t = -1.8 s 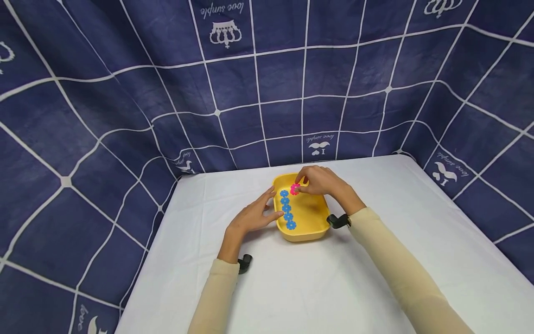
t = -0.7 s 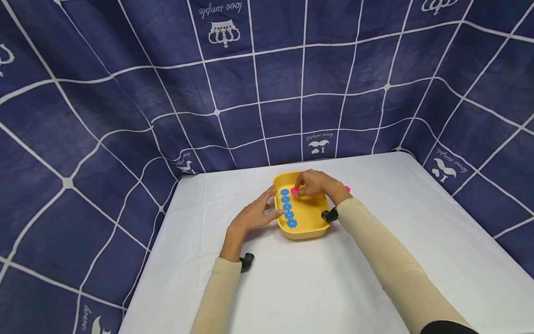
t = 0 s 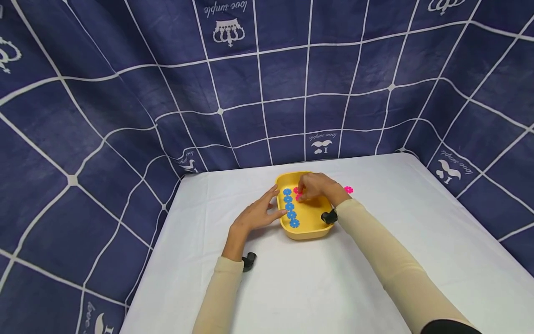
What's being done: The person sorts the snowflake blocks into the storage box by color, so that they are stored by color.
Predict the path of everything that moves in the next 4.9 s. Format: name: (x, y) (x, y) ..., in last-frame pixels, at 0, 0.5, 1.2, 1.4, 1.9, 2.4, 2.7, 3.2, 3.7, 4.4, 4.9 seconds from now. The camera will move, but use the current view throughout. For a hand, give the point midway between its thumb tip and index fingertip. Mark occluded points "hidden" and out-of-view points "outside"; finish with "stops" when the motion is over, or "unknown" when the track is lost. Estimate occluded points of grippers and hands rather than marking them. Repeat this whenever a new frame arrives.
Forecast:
right hand: (297, 198) (297, 199) (296, 198) (295, 196) (292, 189) (289, 185) (287, 183) (290, 186) (304, 183) (322, 183) (332, 184)

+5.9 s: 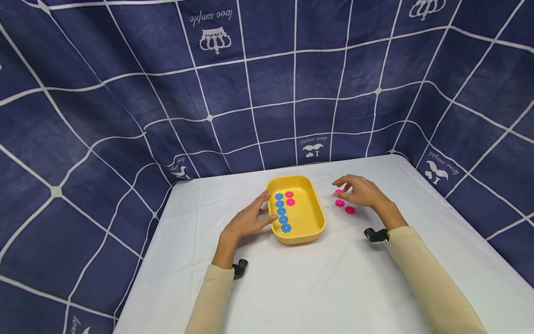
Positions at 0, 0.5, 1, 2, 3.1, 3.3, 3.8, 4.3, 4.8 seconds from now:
pink snowflake block: (340, 203) (340, 203) (340, 203) (339, 203) (338, 198) (338, 194) (337, 189) (337, 185) (331, 187)
right hand: (334, 192) (340, 197) (341, 202) (340, 206) (340, 200) (340, 196) (339, 192) (339, 188) (331, 190)

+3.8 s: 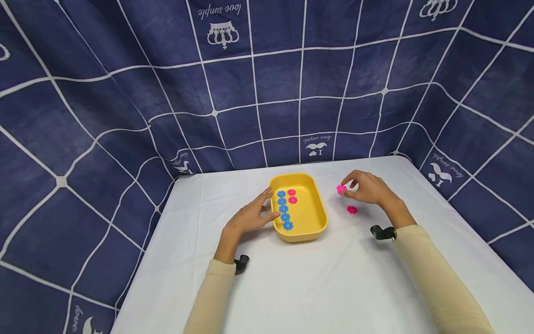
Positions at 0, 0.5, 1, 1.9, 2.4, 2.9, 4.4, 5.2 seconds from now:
pink snowflake block: (341, 188) (341, 185) (335, 186) (311, 188) (301, 189) (291, 189) (290, 201) (293, 208)
right hand: (342, 191) (343, 187) (335, 189) (310, 190) (299, 191) (289, 192) (288, 203) (292, 210)

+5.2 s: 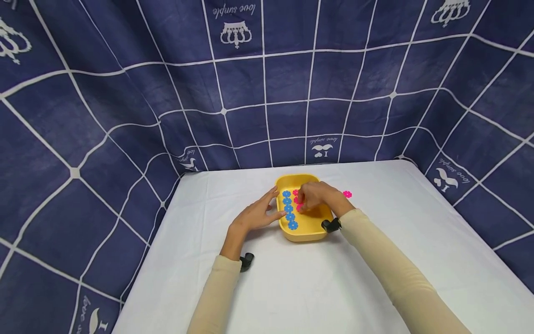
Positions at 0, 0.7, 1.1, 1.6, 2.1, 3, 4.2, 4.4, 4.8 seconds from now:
right hand: (298, 210) (299, 211) (298, 210) (294, 205) (289, 195) (298, 190) (332, 185) stops

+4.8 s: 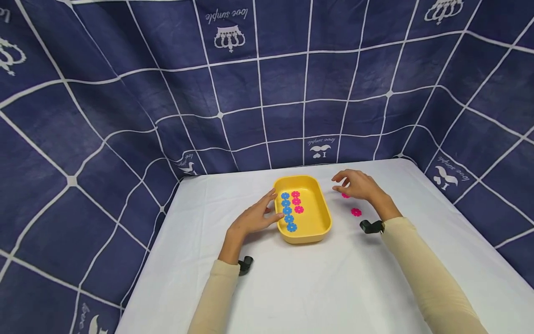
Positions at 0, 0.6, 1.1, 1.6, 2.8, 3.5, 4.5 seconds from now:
pink snowflake block: (345, 194) (345, 194) (346, 194) (346, 194) (348, 194) (345, 184) (342, 181)
right hand: (333, 186) (341, 189) (345, 196) (347, 197) (349, 197) (346, 186) (343, 183)

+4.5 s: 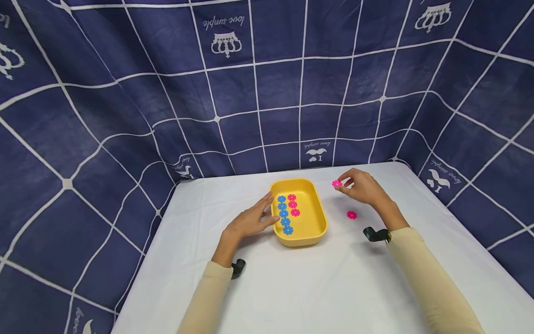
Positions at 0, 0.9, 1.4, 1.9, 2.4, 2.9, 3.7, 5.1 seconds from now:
pink snowflake block: (337, 184) (335, 184) (322, 189) (309, 193) (300, 196) (293, 199) (291, 206) (297, 220)
right hand: (338, 186) (335, 186) (321, 190) (308, 196) (299, 199) (292, 202) (290, 209) (295, 222)

